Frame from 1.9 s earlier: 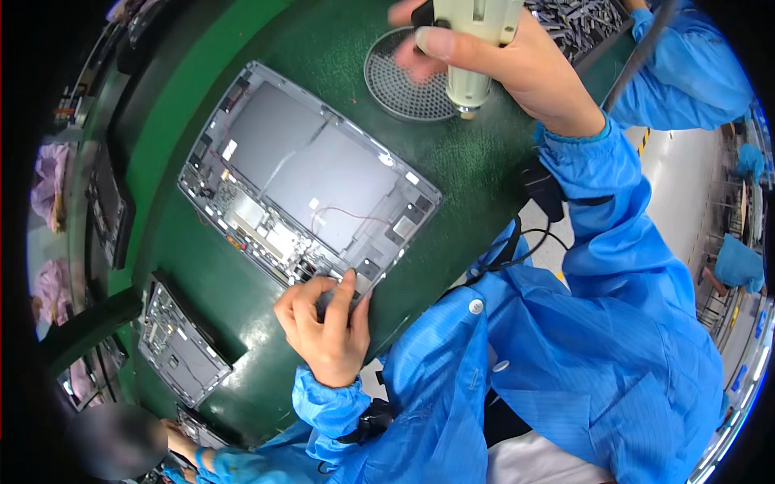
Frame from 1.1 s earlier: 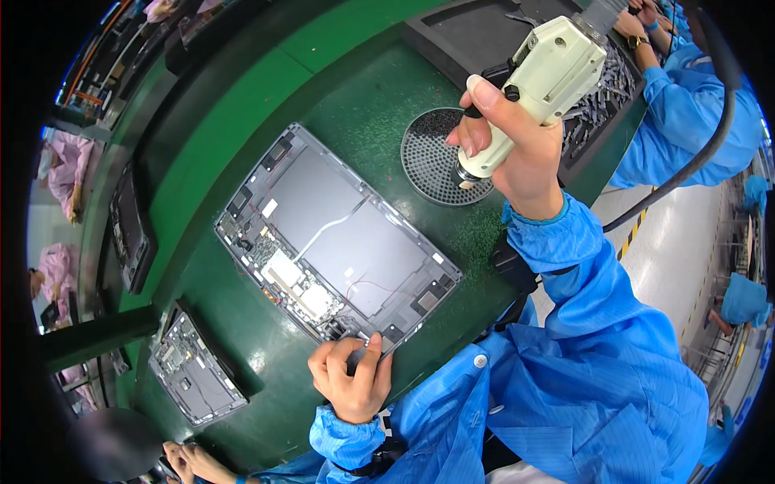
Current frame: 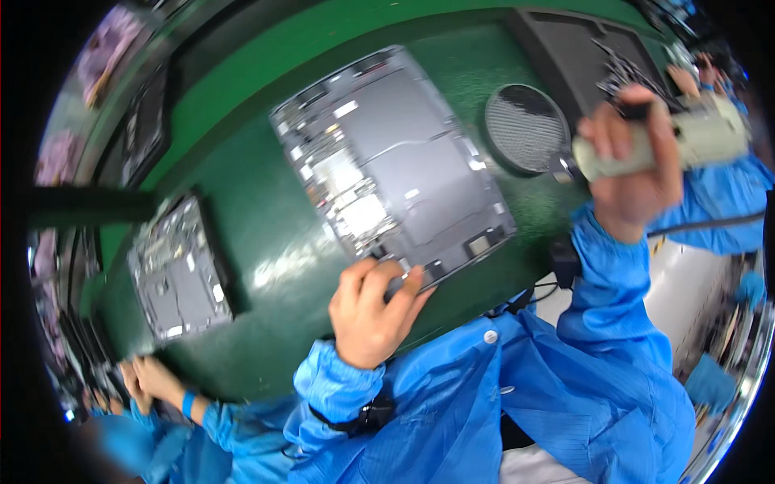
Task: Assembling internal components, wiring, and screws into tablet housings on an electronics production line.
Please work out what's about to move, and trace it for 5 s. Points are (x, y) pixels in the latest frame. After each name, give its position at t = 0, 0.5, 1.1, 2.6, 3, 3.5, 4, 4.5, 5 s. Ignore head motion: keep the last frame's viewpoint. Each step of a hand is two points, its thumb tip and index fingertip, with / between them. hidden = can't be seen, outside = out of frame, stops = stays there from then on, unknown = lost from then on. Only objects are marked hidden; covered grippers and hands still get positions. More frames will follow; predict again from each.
cream electric screwdriver: (668, 139) (529, 242) (540, 281) (648, 124) (503, 284) (462, 298) (490, 295) (611, 116) (596, 114)
left hand: (418, 294)/(418, 274) (420, 290)/(417, 270) (420, 287)/(415, 269) (409, 296)/(400, 273) (411, 294)/(398, 272) (410, 292)/(399, 274) (409, 293)/(398, 272) (385, 271)/(345, 262) (376, 268)/(362, 275)
right hand: (663, 117)/(613, 82) (488, 259)/(463, 213) (440, 316)/(439, 250) (630, 101)/(597, 79) (447, 297)/(433, 246) (423, 302)/(416, 252) (397, 301)/(399, 263) (574, 142)/(575, 123) (496, 223)/(492, 201)

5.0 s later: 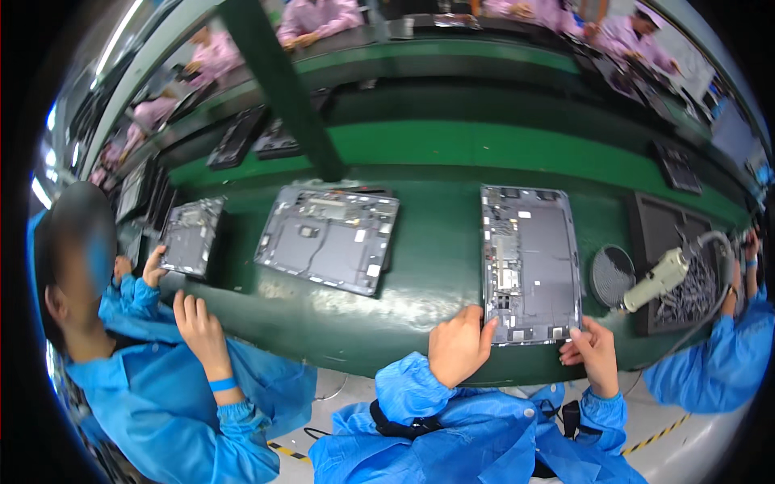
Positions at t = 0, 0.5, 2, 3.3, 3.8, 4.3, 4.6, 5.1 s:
open gray tablet housing: (529, 264) (482, 153) (337, 115) stops
open gray tablet housing: (327, 237) (327, 237) (524, 266) stops
small black speaker module: (308, 231) (308, 231) (308, 231) (500, 335) (516, 332) stops
left hand: (491, 321)/(477, 321) (432, 213)/(425, 198) (464, 339)/(449, 329) (476, 348)/(494, 329) (482, 343)/(510, 328) (484, 345)/(505, 331) (484, 346)/(506, 330) (491, 345)/(507, 328)
right hand: (572, 330)/(572, 319) (512, 198)/(505, 196) (554, 306)/(559, 277) (522, 350)/(525, 331) (643, 266)/(633, 251) (653, 252)/(634, 245) (653, 251)/(636, 245) (663, 257)/(644, 243)

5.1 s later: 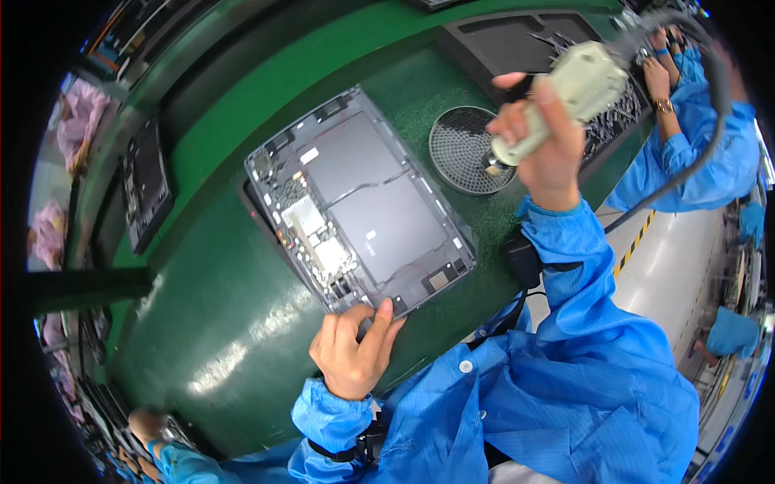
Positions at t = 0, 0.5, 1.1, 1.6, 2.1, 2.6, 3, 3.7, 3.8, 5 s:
cream electric screwdriver: (566, 99) (523, 246) (489, 278) (575, 161) (565, 114) (563, 111) (560, 111) (405, 309) (402, 305) (573, 149)
left hand: (391, 321)/(388, 303) (398, 317)/(390, 299) (402, 316)/(392, 299) (396, 320)/(390, 304) (391, 322)/(387, 303) (393, 321)/(387, 302) (392, 323)/(382, 305) (392, 324)/(373, 307) (392, 323)/(374, 306) (373, 333)/(362, 324)
right hand: (550, 84)/(505, 78) (511, 306)/(412, 245) (415, 338)/(389, 276) (551, 167)/(480, 150) (542, 94)/(504, 92) (535, 92)/(505, 93) (533, 93)/(507, 94) (402, 356)/(344, 286) (402, 349)/(343, 283) (550, 129)/(522, 119)

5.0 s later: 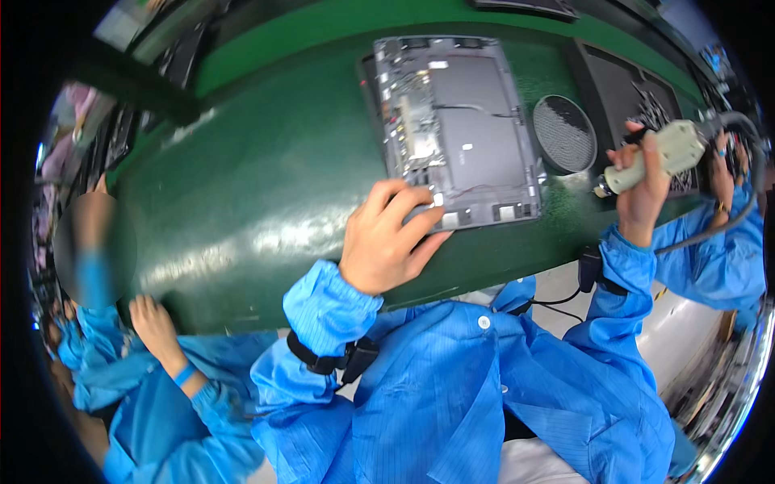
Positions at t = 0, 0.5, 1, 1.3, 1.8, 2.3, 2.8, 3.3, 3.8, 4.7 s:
open gray tablet housing: (455, 131) (457, 129) (442, 102) (355, 5) outside stops
left hand: (436, 235)/(439, 215) (410, 201)/(384, 184) (386, 175)/(367, 147) (332, 82)/(307, 70) (428, 135)/(434, 111) (523, 265)/(537, 253) (536, 296)/(551, 288) (551, 205)/(547, 169) (592, 259)/(579, 260) (572, 276)/(585, 210)
right hand: (644, 134)/(624, 123) (605, 184)/(617, 169) (510, 200)/(524, 133) (418, 56)/(428, 24) (402, 0)/outside outside (624, 11)/outside outside (489, 47)/(509, 58) (521, 34)/(522, 32)

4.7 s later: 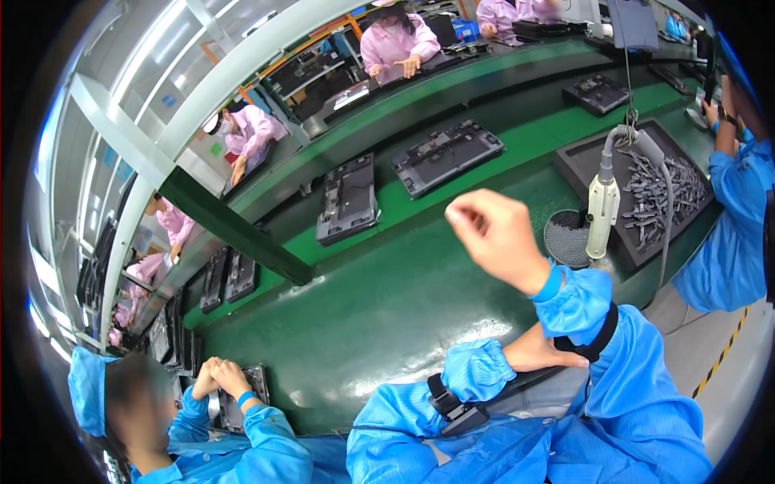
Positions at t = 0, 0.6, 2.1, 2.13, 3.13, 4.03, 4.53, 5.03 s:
open gray tablet housing: (448, 157) (448, 157) (423, 173) (427, 174) (479, 286) stops
small black speaker module: hidden hidden hidden hidden (494, 297) (511, 293) (486, 329) (491, 337)
left hand: (582, 367)/(585, 306) (592, 372)/(600, 309) (387, 190)/(379, 207) (393, 189)/(387, 206) (425, 314)/(413, 310) (445, 315)/(441, 304) (487, 343)/(482, 318) (487, 351)/(483, 329)
right hand: (455, 216)/(457, 213) (478, 182)/(455, 190) (465, 279)/(467, 282) (471, 265)/(471, 270) (524, 287)/(524, 258) (514, 300)/(515, 282) (496, 327)/(498, 320) (523, 303)/(521, 297)

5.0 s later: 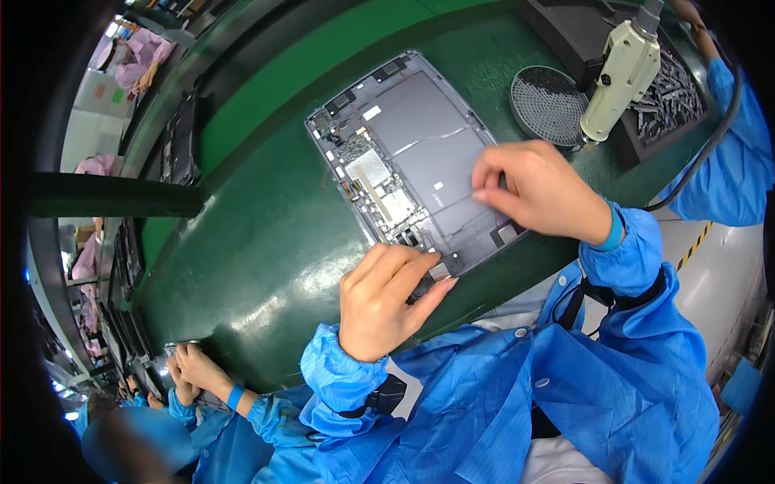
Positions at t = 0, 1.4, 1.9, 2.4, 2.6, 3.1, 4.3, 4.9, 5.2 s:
cream electric screwdriver: (621, 80) (621, 80) (605, 76) (613, 60) (603, 59) (600, 62) (574, 144) (574, 161) (558, 172)
small black speaker module: (447, 265) (461, 256) (461, 256) (461, 256) (461, 256) (461, 256) (467, 250) stops
left hand: (443, 282)/(434, 257) (446, 288)/(453, 256) (444, 284)/(445, 268) (442, 280)/(446, 273) (438, 282)/(441, 279) (442, 285)/(447, 277) (451, 266)/(448, 250) (458, 279)/(455, 263) (455, 280)/(453, 269)
right hand: (488, 211)/(485, 201) (512, 160)/(510, 153) (586, 79)/(591, 57) (577, 42)/(559, 43) (563, 49)/(545, 47) (556, 52)/(546, 53) (576, 172)/(485, 148) (532, 205)/(471, 175) (507, 226)/(459, 192)

